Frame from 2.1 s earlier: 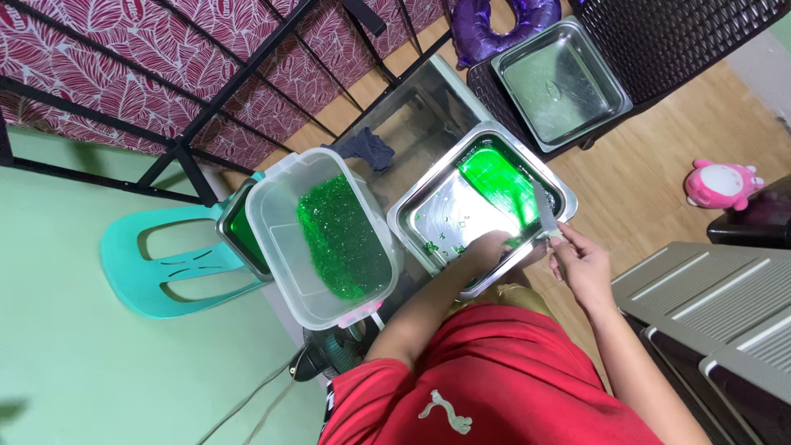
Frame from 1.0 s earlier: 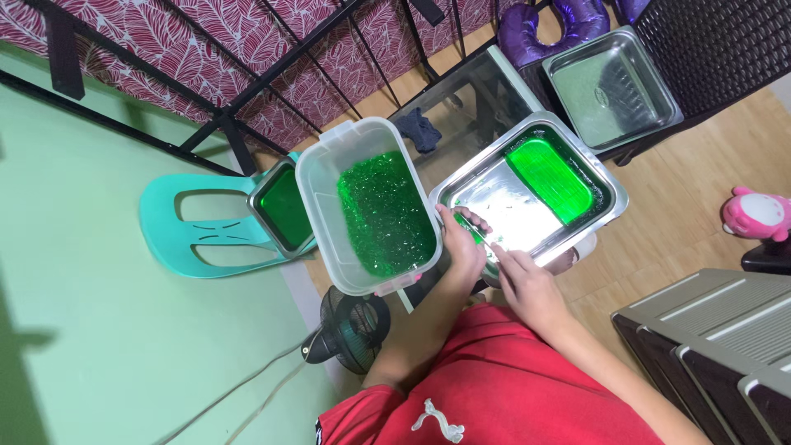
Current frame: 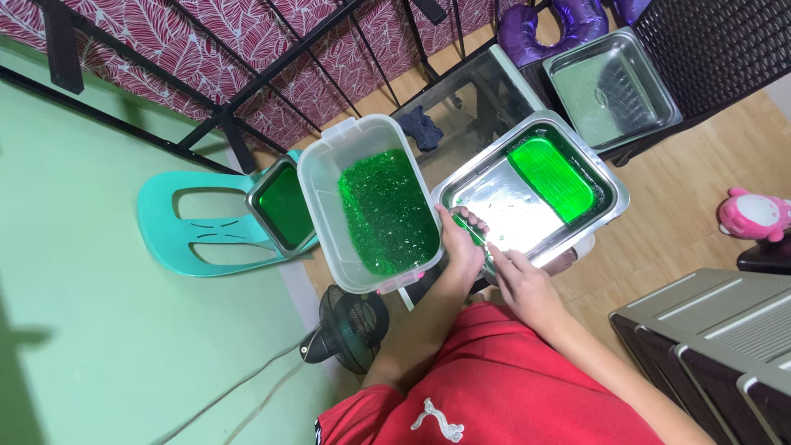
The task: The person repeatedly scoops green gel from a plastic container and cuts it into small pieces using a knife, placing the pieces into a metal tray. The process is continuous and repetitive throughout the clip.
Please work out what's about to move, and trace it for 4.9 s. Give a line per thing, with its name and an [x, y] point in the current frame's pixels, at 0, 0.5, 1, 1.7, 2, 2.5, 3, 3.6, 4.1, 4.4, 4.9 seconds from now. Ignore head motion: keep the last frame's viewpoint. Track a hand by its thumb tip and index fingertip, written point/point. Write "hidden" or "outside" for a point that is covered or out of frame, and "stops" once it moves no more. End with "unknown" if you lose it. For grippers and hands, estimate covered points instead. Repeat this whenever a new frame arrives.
small kitchen knife: [482, 241] [480, 237] [476, 242] [490, 222] [469, 225] [450, 227] [417, 233] [403, 235] [385, 240] [389, 233] [395, 229]
green gel piece: [468, 230] [468, 229] [467, 227] [472, 237] [461, 235] [439, 233] [407, 235] [390, 233] stops
left hand: [436, 205]/[463, 216] [434, 207]/[463, 216] [436, 207]/[464, 218] [456, 199]/[498, 188] [429, 197]/[481, 183] [398, 201]/[451, 182] [362, 212]/[405, 183] [347, 218]/[371, 187] [343, 220]/[358, 188] [347, 221]/[361, 190] [354, 218]/[363, 200]
right hand: [498, 274]/[490, 246] [496, 272]/[489, 245] [491, 273]/[483, 244] [544, 239]/[517, 215] [533, 236]/[497, 216] [500, 233]/[465, 217] [464, 233]/[428, 224] [443, 233]/[413, 225] [421, 272]/[399, 241] [425, 265]/[402, 236] [431, 254]/[408, 229]

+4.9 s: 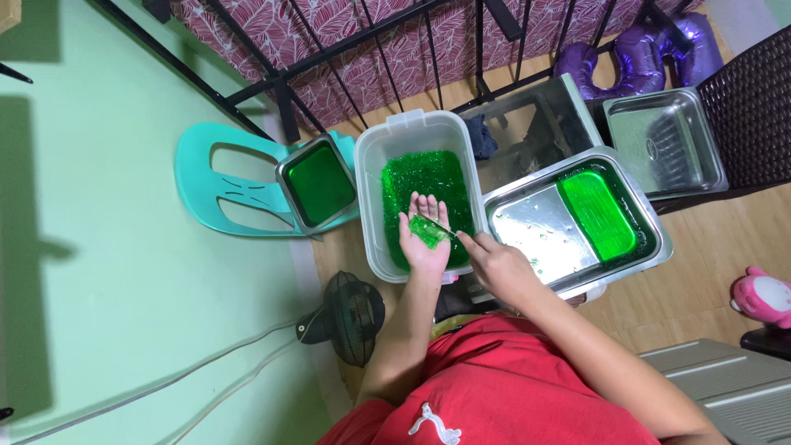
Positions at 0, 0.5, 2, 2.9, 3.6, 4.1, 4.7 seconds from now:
small kitchen knife: [447, 230] [503, 222] [618, 238] [644, 253] [611, 247] [569, 238] [543, 245]
green gel piece: hidden hidden hidden hidden [538, 215] [533, 226] [507, 236]
left hand: [401, 212]/[414, 196] [441, 221]/[445, 201] [435, 188]/[437, 175] [561, 198]/[552, 190] [544, 203]/[552, 205] [514, 199]/[543, 198] [486, 211]/[512, 215]
right hand: [477, 262]/[461, 233] [519, 249]/[513, 227] [624, 261]/[628, 245] [647, 278]/[650, 262] [614, 268]/[616, 255] [580, 270]/[580, 248] [554, 279]/[551, 253]

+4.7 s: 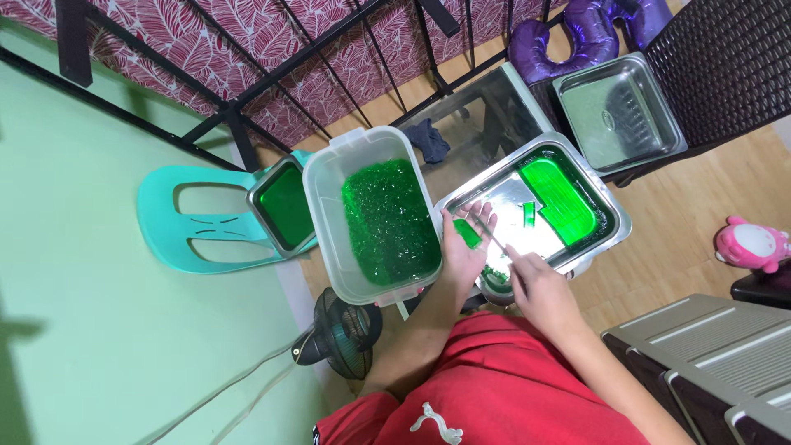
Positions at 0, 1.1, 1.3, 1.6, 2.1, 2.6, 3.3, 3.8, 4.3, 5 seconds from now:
small kitchen knife: [496, 241] [486, 242] [485, 241] [484, 242] [475, 244] [512, 240] [504, 240] [499, 244] [476, 249] [462, 238]
green gel piece: [467, 232] [469, 235] [471, 235] [468, 234] [469, 235] [498, 254] [487, 250] [480, 251] [460, 252] hidden
left hand: [443, 211]/[468, 210] [440, 209]/[468, 220] [441, 209]/[470, 221] [439, 209]/[469, 221] [435, 209]/[466, 218] [488, 217]/[524, 205] [480, 223]/[513, 207] [472, 222]/[505, 206] [448, 224]/[479, 204] [402, 237]/[399, 209]
right hand: [510, 273]/[504, 247] [503, 278]/[496, 246] [501, 280]/[495, 246] [499, 279]/[493, 245] [493, 281]/[486, 250] [565, 250]/[537, 230] [548, 248]/[523, 230] [545, 252]/[519, 232] [523, 254]/[493, 237] [509, 247]/[481, 232]

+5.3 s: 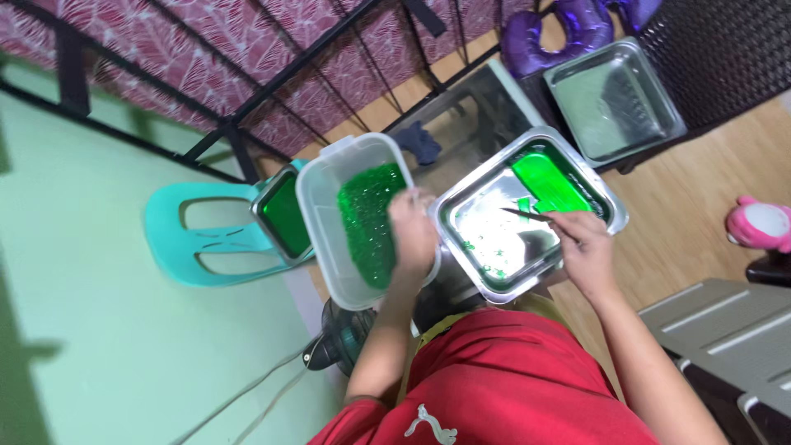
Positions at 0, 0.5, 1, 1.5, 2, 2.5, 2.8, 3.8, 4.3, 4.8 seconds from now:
small kitchen knife: [533, 216] [578, 228] [559, 231] [516, 238] [505, 240] [499, 239] [497, 242] [490, 246] stops
green gel piece: [524, 206] [512, 213] [502, 218] [499, 224] [491, 231] [487, 232] [488, 232] [483, 232] [485, 233] [473, 240]
left hand: [424, 215]/[430, 202] [515, 215]/[517, 196] [504, 216]/[507, 203] [483, 208]/[497, 199] [473, 214]/[489, 200] [469, 215]/[486, 202] [469, 216]/[486, 204] [458, 215]/[485, 203] [458, 216]/[484, 206] [447, 218]/[476, 215]
right hand: [558, 229]/[547, 215] [599, 243]/[595, 229] [578, 242]/[574, 230] [525, 266]/[525, 245] [516, 274]/[511, 248] [511, 274]/[507, 247] [505, 273]/[502, 246] [503, 279]/[498, 251] stops

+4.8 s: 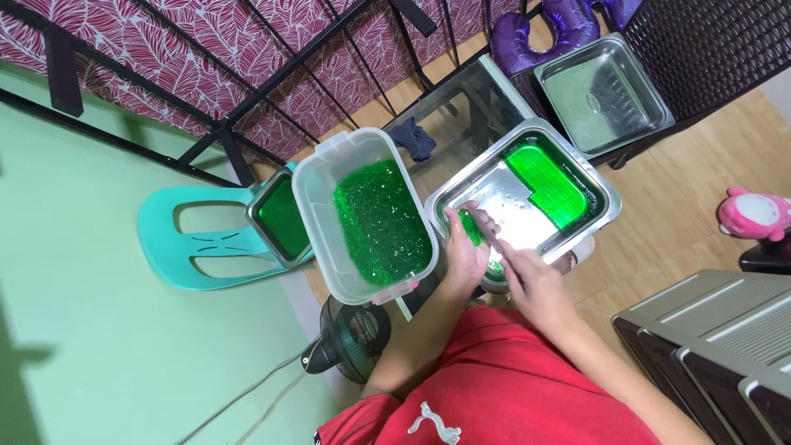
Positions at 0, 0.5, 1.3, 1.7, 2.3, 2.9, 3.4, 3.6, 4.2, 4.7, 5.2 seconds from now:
small kitchen knife: [487, 234] [481, 243] [481, 244] [485, 241] [467, 230] [443, 227] [419, 230] [415, 234] [411, 243] [409, 251] [421, 250]
green gel piece: [471, 227] [465, 235] [469, 232] [469, 229] [458, 228] [425, 240] [406, 246] [403, 247] [399, 246] [393, 248] [388, 248]
left hand: [445, 208]/[474, 205] [437, 217]/[462, 220] [439, 215]/[462, 223] [441, 211]/[462, 208] [438, 210]/[450, 199] [416, 215]/[428, 187] [385, 219]/[409, 200] [378, 220]/[403, 200] [380, 224]/[402, 198] [365, 227]/[393, 198] [377, 223]/[384, 196]
right hand: [504, 265]/[501, 242] [496, 274]/[490, 248] [502, 279]/[493, 249] [506, 277]/[498, 249] [495, 258]/[480, 238] [488, 235]/[458, 219] [465, 230]/[435, 221] [461, 237]/[429, 227] [452, 248]/[423, 237] [448, 259]/[422, 244] [457, 257]/[434, 243]

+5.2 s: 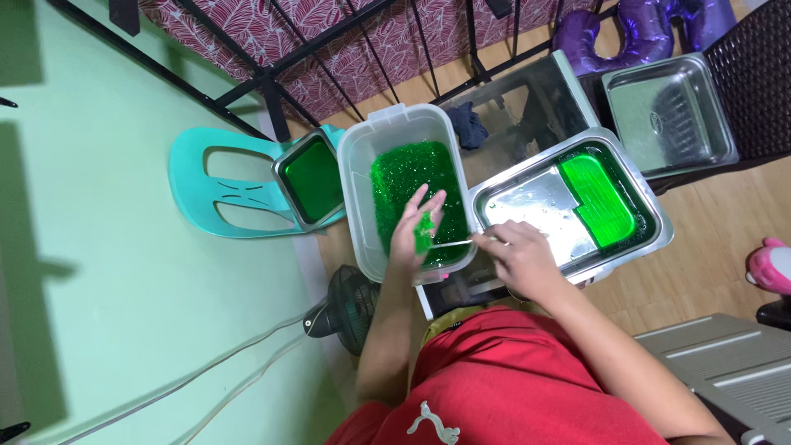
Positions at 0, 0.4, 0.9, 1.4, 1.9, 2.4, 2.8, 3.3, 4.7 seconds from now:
small kitchen knife: [460, 242] [552, 223] [644, 239] [638, 239] [606, 240] [545, 253] [524, 251] stops
green gel piece: hidden hidden hidden [563, 235] [543, 246] [523, 242] [503, 243] stops
left hand: [417, 206]/[427, 181] [454, 204]/[469, 190] [572, 230]/[580, 215] [559, 237]/[563, 231] [539, 230]/[552, 228] [504, 209]/[528, 227] [481, 215]/[502, 230] [479, 216]/[500, 231] [486, 205]/[507, 221]
right hand: [495, 256]/[475, 238] [581, 248]/[570, 227] [658, 261]/[658, 251] [651, 259]/[651, 247] [614, 261]/[614, 250] [556, 279]/[556, 261] [537, 279]/[534, 259] [531, 278]/[528, 257] [535, 272]/[532, 258]

